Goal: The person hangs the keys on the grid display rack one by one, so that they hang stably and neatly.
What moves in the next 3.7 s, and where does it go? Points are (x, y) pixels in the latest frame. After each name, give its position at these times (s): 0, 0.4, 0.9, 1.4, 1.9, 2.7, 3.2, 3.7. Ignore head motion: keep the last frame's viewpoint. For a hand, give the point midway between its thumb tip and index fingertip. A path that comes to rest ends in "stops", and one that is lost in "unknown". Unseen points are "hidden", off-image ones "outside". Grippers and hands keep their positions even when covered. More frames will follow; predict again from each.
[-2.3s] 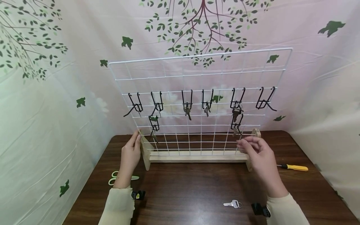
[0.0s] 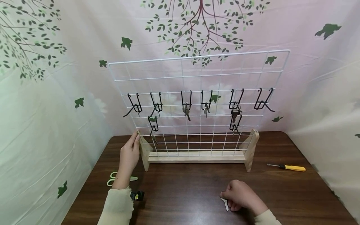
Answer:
silver key: (225, 202) (223, 198) (221, 183) (231, 160) (249, 129) (258, 115) (259, 115) (263, 113)
right hand: (228, 201) (225, 196) (224, 180) (239, 154) (260, 127) (271, 111) (271, 111) (266, 119)

